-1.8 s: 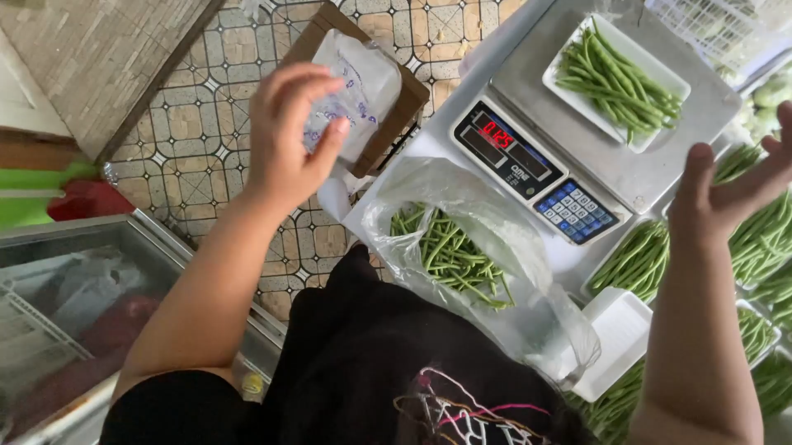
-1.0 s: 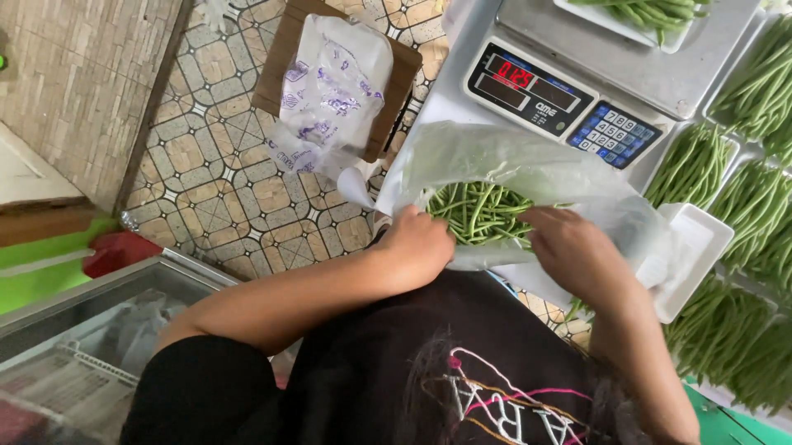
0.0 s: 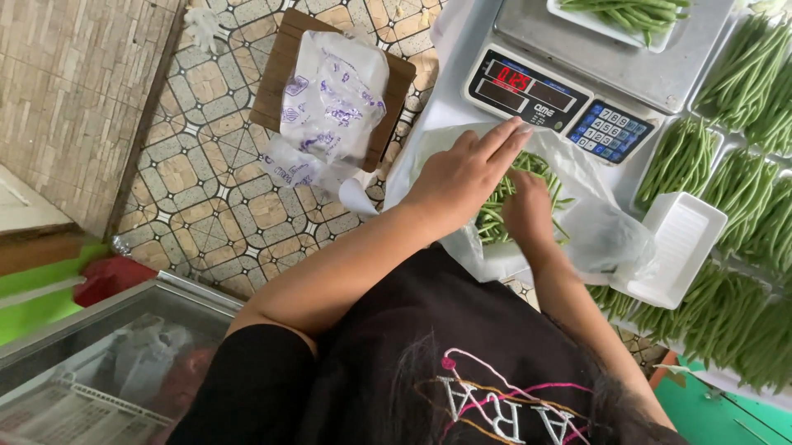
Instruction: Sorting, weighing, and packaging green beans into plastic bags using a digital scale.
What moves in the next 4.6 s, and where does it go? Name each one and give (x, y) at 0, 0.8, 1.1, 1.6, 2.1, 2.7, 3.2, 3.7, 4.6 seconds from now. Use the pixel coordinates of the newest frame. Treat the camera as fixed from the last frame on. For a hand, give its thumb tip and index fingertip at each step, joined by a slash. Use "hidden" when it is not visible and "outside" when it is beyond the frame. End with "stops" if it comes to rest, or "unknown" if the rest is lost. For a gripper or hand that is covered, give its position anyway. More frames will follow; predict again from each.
clear plastic bag of green beans: (514, 208) (527, 211) (523, 209) (541, 210) (546, 214) stops
small bunch of green beans: hidden hidden hidden (539, 216) (522, 194) (501, 185) (514, 199) (558, 182) (532, 178)
left hand: (484, 171)/(522, 133) (458, 195)/(504, 166) (437, 210)/(483, 177) (522, 231)/(518, 150) (509, 149)/(511, 104) (510, 159)/(531, 153) (542, 187)/(553, 178) (575, 182)/(589, 176) (540, 143)/(561, 148)
right hand: (511, 198)/(505, 171) (548, 214)/(539, 198) (511, 203)/(504, 193) (562, 246)/(556, 248) (515, 197)/(516, 187) (548, 209)/(553, 207) (710, 220)/(716, 207) (655, 224)/(662, 216) (534, 221)/(537, 203)

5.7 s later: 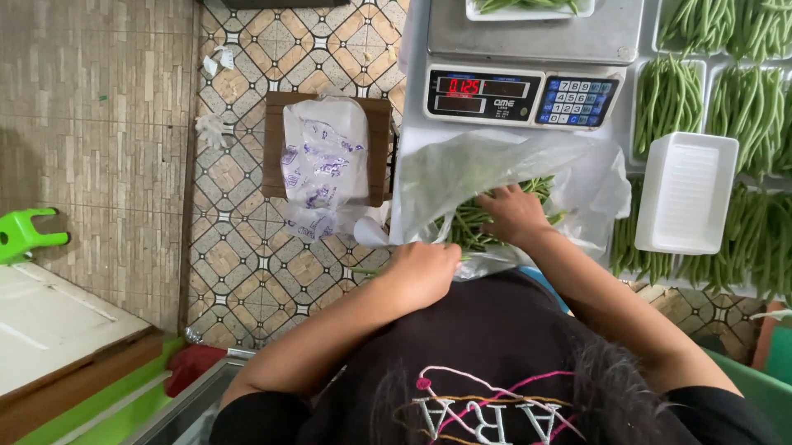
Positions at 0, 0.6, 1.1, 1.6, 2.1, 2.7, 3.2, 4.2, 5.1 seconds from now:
small bunch of green beans: (415, 263) (427, 252) (443, 237) (422, 230) (467, 216) (497, 217) (477, 234) (495, 205) (498, 206)
left hand: (457, 264)/(448, 264) (471, 257)/(468, 256) (449, 237)/(459, 249) (437, 204)/(456, 212) (485, 181)/(505, 194) (540, 231)/(527, 228) (514, 207)/(530, 207) (512, 169)/(532, 167) (514, 173)/(523, 165)
right hand: (484, 229)/(480, 203) (499, 207)/(486, 204) (452, 199)/(453, 197) (513, 214)/(518, 199) (657, 203)/(650, 175) (610, 206)/(596, 184) (679, 208)/(681, 181) (518, 211)/(533, 184) (512, 213)/(521, 188)

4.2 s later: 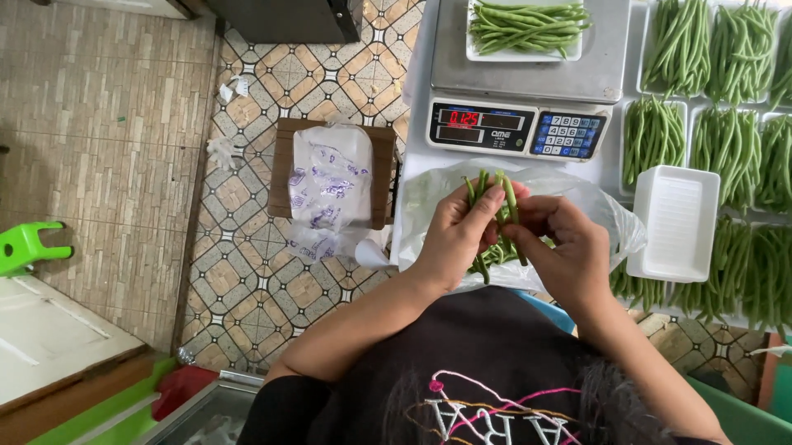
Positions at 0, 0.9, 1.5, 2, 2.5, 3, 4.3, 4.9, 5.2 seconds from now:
small bunch of green beans: (488, 220) (490, 221) (495, 219) (492, 226) (494, 225) (505, 147) (533, 9) (528, 10) (522, 11)
left hand: (501, 186)/(520, 186) (503, 190)/(512, 184) (496, 190)/(512, 191) (492, 194)/(505, 196) (495, 196)/(507, 204) (458, 191)/(461, 160) (391, 224)/(399, 217) (385, 221)/(387, 209) (384, 224)/(389, 216)
right hand: (509, 227)/(523, 202) (503, 229)/(512, 206) (493, 235)/(502, 216) (494, 229)/(500, 213) (497, 223)/(488, 220) (514, 174)/(519, 178) outside outside outside

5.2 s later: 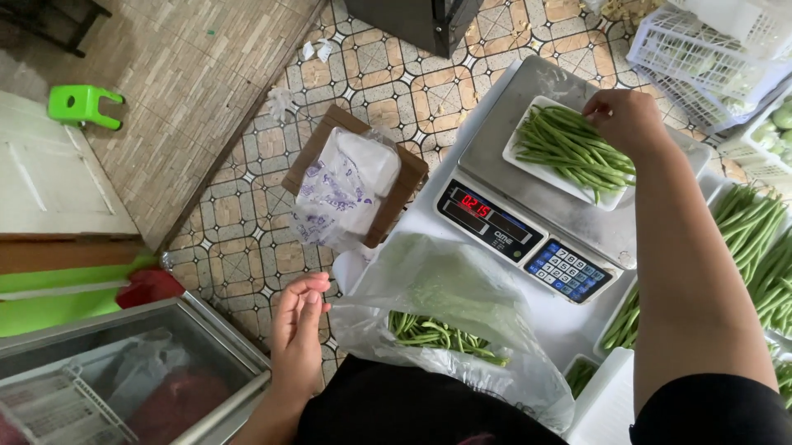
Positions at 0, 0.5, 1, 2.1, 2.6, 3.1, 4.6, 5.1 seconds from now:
clear plastic bag of green beans: (448, 321) (448, 321) (446, 322) (450, 330) (453, 333) (460, 331) (437, 355) (437, 355)
left hand: (312, 296)/(325, 289) (357, 319)/(359, 317) (373, 307)/(398, 293) (339, 334)/(368, 313) (357, 324)/(381, 295) (363, 301)/(390, 261) (361, 320)/(375, 322) (368, 328)/(379, 329)
right hand: (597, 118)/(585, 119) (629, 101)/(611, 84) (444, 380)/(429, 366) (498, 289)/(510, 294) (514, 306)/(520, 302) (441, 307)/(458, 310) (489, 309)/(495, 314) (464, 291)/(469, 292)

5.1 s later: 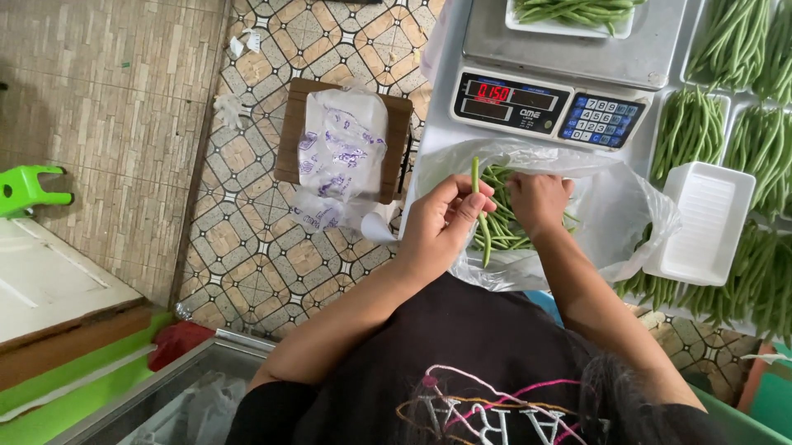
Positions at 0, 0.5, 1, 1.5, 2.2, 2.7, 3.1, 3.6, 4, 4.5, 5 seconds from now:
small bunch of green beans: (480, 213) (471, 211) (497, 212) (530, 210) (487, 199) (493, 204) (533, 224) (534, 215) (543, 191) (529, 179) (469, 208)
left hand: (481, 194)/(489, 195) (471, 196)/(479, 190) (504, 203)/(505, 194) (542, 189)/(542, 173) (489, 178)/(493, 171) (500, 180)/(503, 174) (557, 203)/(558, 200) (550, 200)/(558, 188) (554, 199)/(558, 188) (533, 188)/(546, 189) (470, 173)/(488, 180)
right hand: (510, 185)/(513, 185) (492, 190)/(496, 186) (553, 201)/(555, 192) (541, 200)/(544, 185) (533, 204)/(539, 210) (529, 211)/(535, 208) (585, 236)/(582, 228) (567, 189)/(564, 156) (551, 183)/(560, 171) (564, 207)/(569, 166) (558, 214)/(559, 200)

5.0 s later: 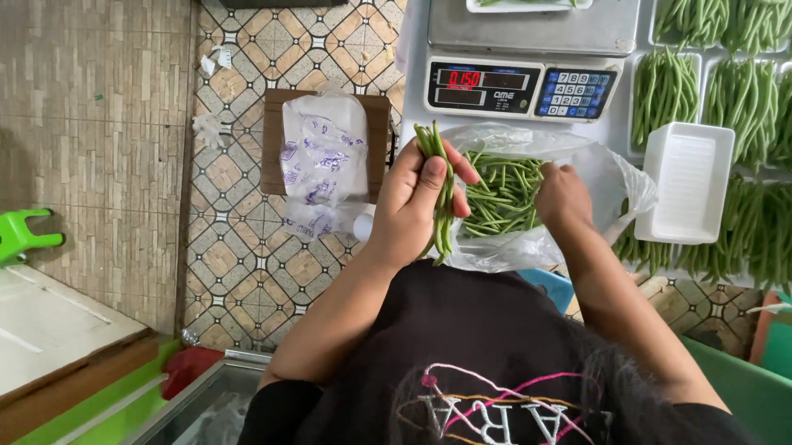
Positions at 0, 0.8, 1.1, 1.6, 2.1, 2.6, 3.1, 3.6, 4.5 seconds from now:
clear plastic bag of green beans: (526, 198) (526, 198) (520, 201) (512, 203) (504, 204) (515, 200) (511, 202) (508, 199) (495, 209)
small bunch of green beans: (442, 192) (465, 216) (455, 259) (399, 279) (374, 266) (359, 257) (364, 255) (358, 253) (406, 230)
left hand: (438, 155)/(458, 161) (477, 187)/(490, 193) (465, 263)/(466, 253) (439, 282)/(433, 279) (409, 267)/(402, 276) (393, 250)/(394, 261) (397, 248)/(401, 254) (392, 243)/(395, 251) (420, 202)/(432, 208)
right hand: (543, 189)/(543, 176) (558, 200)/(561, 197) (521, 195)/(516, 178) (501, 249)/(494, 253) (485, 233)/(491, 202) (483, 191)/(482, 188) (432, 203)/(430, 199) (436, 198)/(439, 202) (500, 214)/(504, 199)

